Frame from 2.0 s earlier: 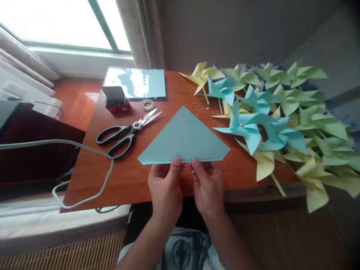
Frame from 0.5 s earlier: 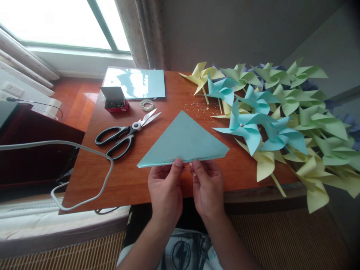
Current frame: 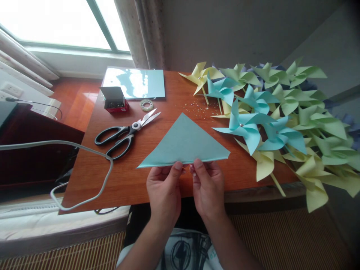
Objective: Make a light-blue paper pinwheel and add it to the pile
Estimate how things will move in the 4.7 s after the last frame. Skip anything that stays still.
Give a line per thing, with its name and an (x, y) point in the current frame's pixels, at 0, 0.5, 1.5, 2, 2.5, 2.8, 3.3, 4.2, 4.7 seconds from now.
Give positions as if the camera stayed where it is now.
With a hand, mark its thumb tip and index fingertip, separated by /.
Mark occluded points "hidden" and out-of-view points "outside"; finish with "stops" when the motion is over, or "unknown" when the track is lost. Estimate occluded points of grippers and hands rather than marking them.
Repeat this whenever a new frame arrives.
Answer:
light-blue paper sheet (stick): (183, 145) (177, 144) (195, 142) (186, 144) (184, 144) (184, 148) (185, 148) (187, 152) (184, 156)
left hand: (182, 162)/(173, 162) (175, 159)/(168, 160) (155, 153)/(151, 156) (176, 159)/(170, 158) (176, 159)/(171, 159) (174, 158)/(169, 159) (183, 162)/(174, 160) (187, 162)/(179, 158) (184, 160)/(178, 161)
right hand: (196, 159)/(199, 158) (204, 156)/(209, 158) (204, 156)/(206, 158) (197, 158)/(199, 160) (196, 157)/(200, 158) (196, 157)/(198, 161) (197, 155)/(198, 160) (197, 156)/(198, 157) (193, 160)/(195, 163)

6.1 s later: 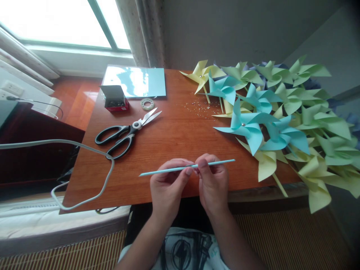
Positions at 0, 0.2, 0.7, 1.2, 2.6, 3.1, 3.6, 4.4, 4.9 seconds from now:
light-blue paper sheet (stick): (188, 167) (186, 166) (187, 165) (178, 168) (188, 164) (191, 167) (187, 168) (187, 171) (184, 148)
left hand: (192, 170)/(189, 167) (186, 165)/(185, 165) (189, 168)/(185, 164) (187, 171)/(186, 169) (192, 177)/(188, 177) (188, 176)/(188, 179) (186, 170)/(185, 171) (186, 171)/(182, 176) (172, 172)/(175, 164)
right hand: (198, 159)/(200, 172) (198, 161)/(196, 174) (201, 161)/(199, 174) (201, 164)/(194, 175) (188, 166)/(184, 165) (193, 167)/(191, 156) (187, 171)/(188, 170) (191, 173)/(188, 174) (192, 161)/(190, 159)

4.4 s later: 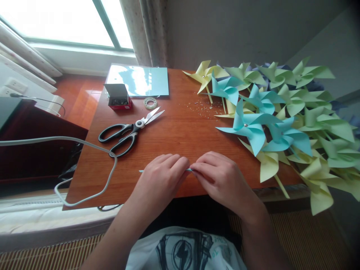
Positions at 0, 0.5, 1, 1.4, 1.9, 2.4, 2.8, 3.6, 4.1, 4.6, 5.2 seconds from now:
light-blue paper sheet (stick): (190, 170) (187, 147) (196, 149) (197, 149) (194, 150) (193, 151) (161, 133) (146, 129) (171, 137) (189, 142) (190, 143)
small roll of tape: (150, 102) (150, 102) (150, 102) (150, 102) (150, 102) (150, 102) (150, 102) (153, 106) (183, 143) (195, 152) (195, 147)
left hand: (189, 170)/(184, 174) (176, 171)/(179, 162) (192, 158)/(196, 163) (193, 159)/(192, 164) (191, 159)/(190, 165) (189, 160)/(192, 167) (161, 141)/(164, 145) (146, 138)/(152, 137) (169, 148)/(172, 143) (189, 153)/(190, 149) (190, 153)/(187, 145)
right hand: (193, 172)/(190, 173) (195, 160)/(193, 158) (193, 161)/(194, 158) (194, 161)/(191, 159) (193, 161)/(189, 159) (191, 159)/(189, 158) (168, 135)/(161, 134) (152, 111)/(154, 111) (187, 149)/(187, 149) (197, 157)/(197, 158) (198, 152)/(198, 157)

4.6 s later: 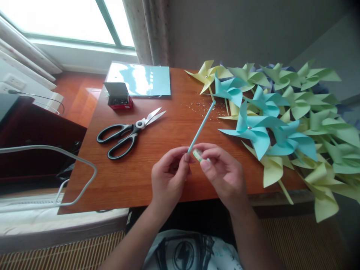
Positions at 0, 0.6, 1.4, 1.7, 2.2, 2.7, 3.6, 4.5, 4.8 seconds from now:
left hand: (191, 157)/(192, 152) (192, 157)/(190, 148) (189, 162)/(192, 143) (190, 162)/(187, 141) (189, 163)/(197, 146) (187, 159)/(188, 145) (189, 160)/(191, 149) (186, 162)/(186, 148) (186, 161)/(187, 148)
right hand: (200, 162)/(200, 163) (202, 157)/(201, 161) (201, 160)/(199, 165) (199, 161)/(197, 165) (200, 161)/(197, 165) (195, 158)/(194, 162) (198, 156)/(193, 152) (197, 160)/(194, 162) (196, 157)/(192, 159)

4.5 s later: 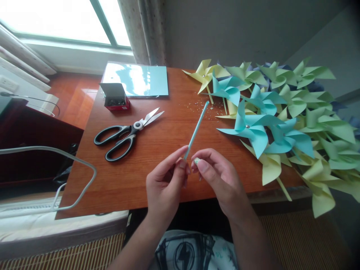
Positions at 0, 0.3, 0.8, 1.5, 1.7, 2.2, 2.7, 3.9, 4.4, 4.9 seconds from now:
light-blue paper sheet (stick): (189, 149) (188, 151) (191, 155) (195, 154) (196, 156) stops
left hand: (185, 163)/(186, 148) (186, 161)/(186, 149) (189, 165)/(192, 153) (192, 166)/(197, 153) (193, 166)/(197, 155) (197, 167)/(195, 152) (196, 168)/(195, 169) (193, 173)/(193, 165) (191, 175)/(193, 167) (191, 172)/(191, 164)

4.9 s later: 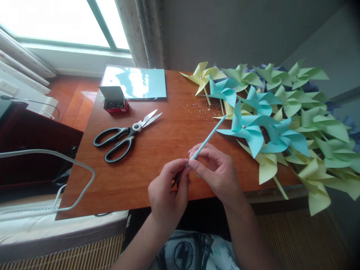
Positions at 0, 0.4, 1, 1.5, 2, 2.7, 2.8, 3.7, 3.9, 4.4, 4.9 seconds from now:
small roll of tape: hidden (197, 173) (193, 159) (195, 162) stops
left hand: (189, 172)/(188, 164) (190, 171)/(191, 166) (187, 166)/(186, 163) (188, 164)/(188, 163) (189, 164)/(192, 163) (191, 166)/(190, 171) stops
right hand: (190, 162)/(190, 163) (189, 162)/(191, 163) (190, 163)/(190, 154) (197, 161)/(192, 158) (197, 160)/(193, 158) (195, 163)/(190, 162) (195, 163)/(189, 161) (195, 161)/(187, 162) (196, 160)/(188, 162) (195, 157)/(189, 162) (195, 161)/(189, 165)

